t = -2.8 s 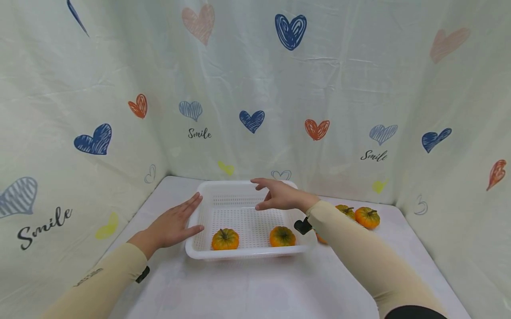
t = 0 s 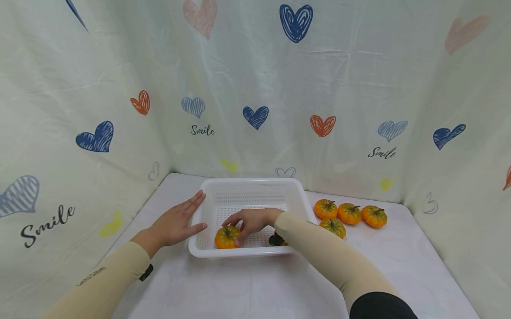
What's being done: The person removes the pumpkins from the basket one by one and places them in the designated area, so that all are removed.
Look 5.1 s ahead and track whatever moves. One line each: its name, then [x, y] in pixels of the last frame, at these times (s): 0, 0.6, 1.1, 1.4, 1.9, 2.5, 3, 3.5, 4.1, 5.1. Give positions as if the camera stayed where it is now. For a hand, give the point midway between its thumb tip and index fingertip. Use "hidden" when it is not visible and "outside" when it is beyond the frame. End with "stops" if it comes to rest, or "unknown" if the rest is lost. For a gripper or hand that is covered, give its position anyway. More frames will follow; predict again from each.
small orange pumpkin: [228, 237] [228, 236] [228, 234] [230, 230] [237, 216] [254, 201] [273, 195] [298, 191] [328, 198] [360, 219]
right hand: [225, 238] [223, 236] [223, 235] [225, 231] [232, 217] [250, 203] [269, 195] [296, 191] [328, 199] [360, 220]

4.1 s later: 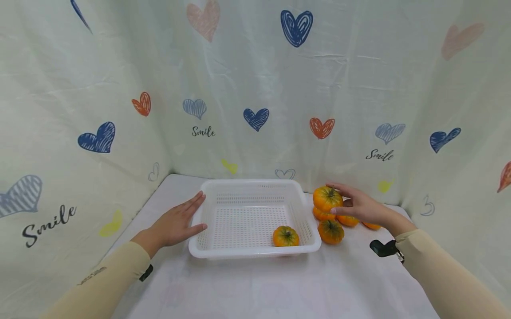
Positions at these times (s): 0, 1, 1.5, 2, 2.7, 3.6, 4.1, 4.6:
small orange pumpkin: [327, 199] [358, 220] [361, 229] [359, 233] stops
right hand: [327, 200] [359, 221] [363, 231] [361, 234] stops

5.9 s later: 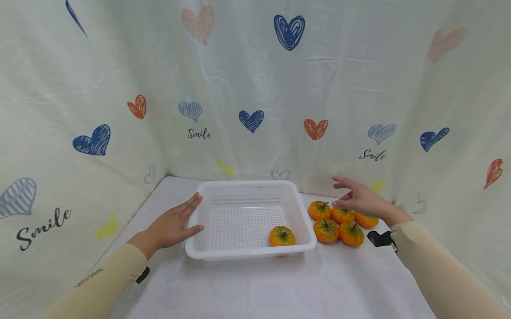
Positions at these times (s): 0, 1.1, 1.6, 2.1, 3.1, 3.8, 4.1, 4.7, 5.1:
small orange pumpkin: [282, 237] [282, 237] [281, 237] [277, 236] [256, 230] [246, 225] [244, 225] stops
right hand: [330, 193] [271, 220] [269, 229] [263, 232] [246, 226] [239, 220] [239, 219] [240, 224] [238, 226]

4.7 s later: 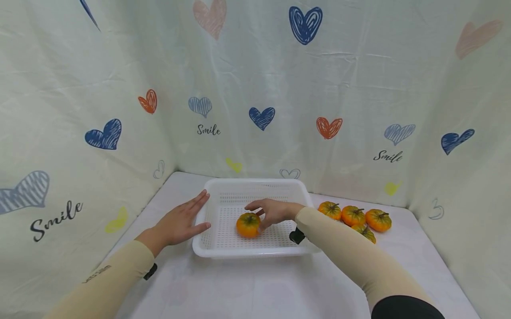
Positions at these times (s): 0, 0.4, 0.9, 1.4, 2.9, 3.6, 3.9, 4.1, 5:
small orange pumpkin: [249, 225] [249, 225] [248, 225] [248, 224] [256, 209] [271, 199] [281, 197] [288, 195] [330, 205]
right hand: [248, 223] [246, 225] [244, 228] [243, 226] [251, 211] [267, 200] [277, 198] [285, 196] [328, 204]

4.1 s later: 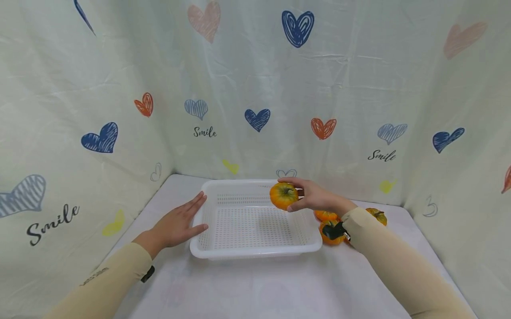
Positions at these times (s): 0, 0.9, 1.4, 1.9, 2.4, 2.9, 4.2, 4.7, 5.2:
small orange pumpkin: [284, 195] [325, 204] [348, 211] [369, 220] [383, 230] [390, 237] [385, 242] stops
right hand: [280, 197] [323, 204] [346, 209] [369, 218] [383, 229] [392, 237] [386, 242] stops

